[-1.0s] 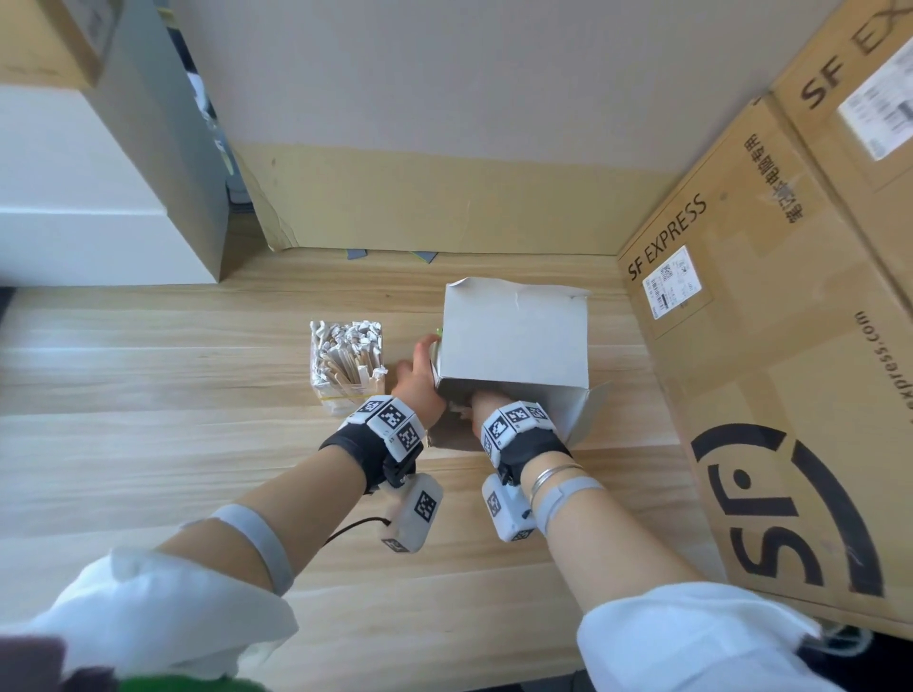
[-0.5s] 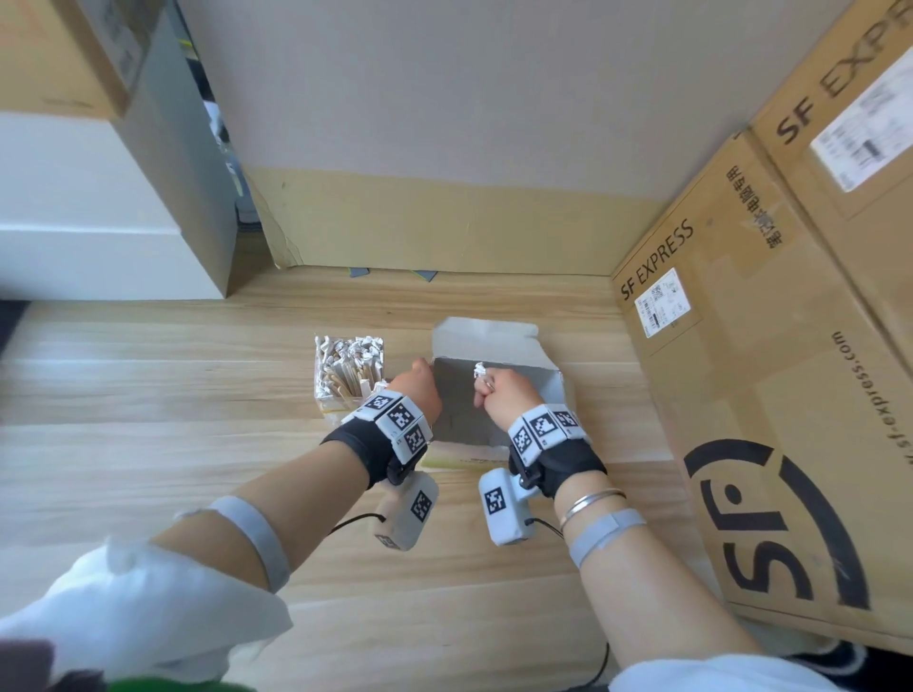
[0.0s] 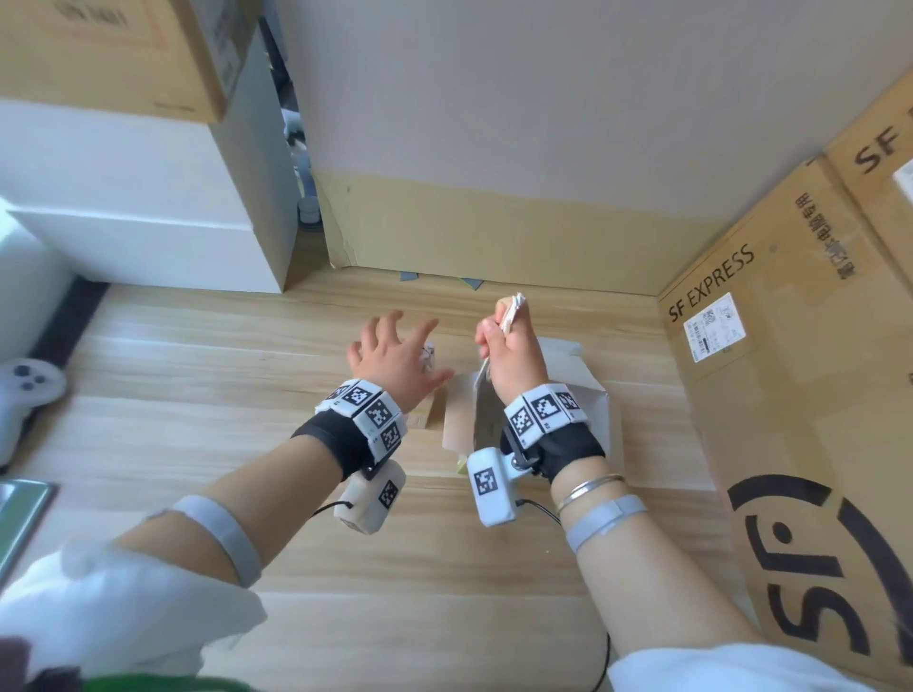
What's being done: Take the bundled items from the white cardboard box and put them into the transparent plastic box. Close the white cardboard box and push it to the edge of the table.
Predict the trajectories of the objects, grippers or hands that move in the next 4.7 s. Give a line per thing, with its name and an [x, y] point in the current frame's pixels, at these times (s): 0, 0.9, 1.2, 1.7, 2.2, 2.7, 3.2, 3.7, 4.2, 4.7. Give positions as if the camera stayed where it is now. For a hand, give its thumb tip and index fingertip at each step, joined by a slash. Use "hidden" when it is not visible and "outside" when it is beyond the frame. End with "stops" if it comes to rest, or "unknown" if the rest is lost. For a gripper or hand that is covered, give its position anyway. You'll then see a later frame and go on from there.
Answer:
white cardboard box: [539, 407] [539, 407] [539, 407] [539, 407] [539, 407] [539, 407] [539, 407] [539, 407] [531, 407] [506, 423]
transparent plastic box of wrapped sticks: [425, 391] [384, 383] [379, 380] [392, 375] [421, 322] [444, 285] [442, 296] [446, 296] [437, 295] [437, 295]
bundle of white wrapped sticks: [505, 322] [414, 354] hidden hidden hidden hidden hidden hidden hidden hidden
left hand: [450, 366]/[434, 317] [395, 346]/[397, 318] [382, 338]/[378, 319] [383, 335]/[380, 323] [408, 283]/[402, 271] [426, 243]/[415, 235] [422, 253]/[407, 246] [440, 263]/[442, 248] [493, 383]/[480, 335] [437, 400]/[437, 360]
right hand: [492, 322]/[490, 321] [404, 370]/[403, 336] [397, 361]/[391, 323] [399, 353]/[415, 308] [431, 287]/[452, 257] [455, 249]/[478, 231] [458, 256]/[477, 241] [483, 284]/[482, 275] [519, 358]/[511, 342] [546, 385]/[560, 361]

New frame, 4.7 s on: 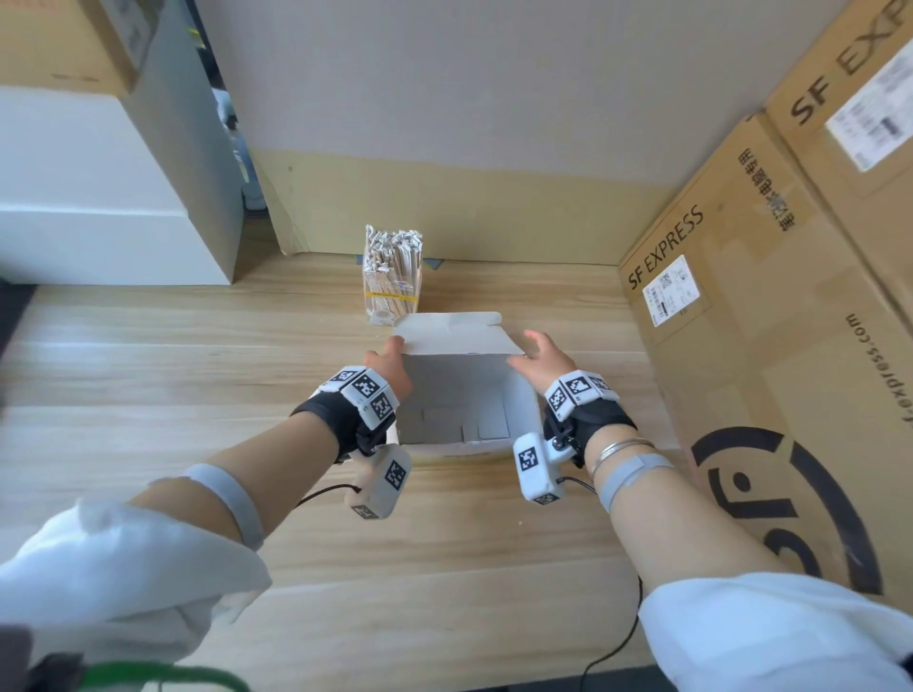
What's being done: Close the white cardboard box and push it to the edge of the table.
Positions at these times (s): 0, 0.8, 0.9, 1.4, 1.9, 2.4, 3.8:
white cardboard box: [462, 394] [452, 393] [453, 394] [470, 410] [472, 411] [473, 406] [517, 257]
left hand: [399, 381]/[397, 341] [404, 344]/[399, 336] [409, 374]/[395, 347] [395, 367]/[411, 360] [461, 448]/[478, 373] [465, 400]/[458, 352] [468, 269]/[463, 247]
right hand: [508, 358]/[522, 333] [516, 351]/[518, 376] [517, 356]/[517, 358] [544, 383]/[534, 377] [528, 372]/[514, 372] [505, 377]/[517, 369] [533, 269]/[536, 248]

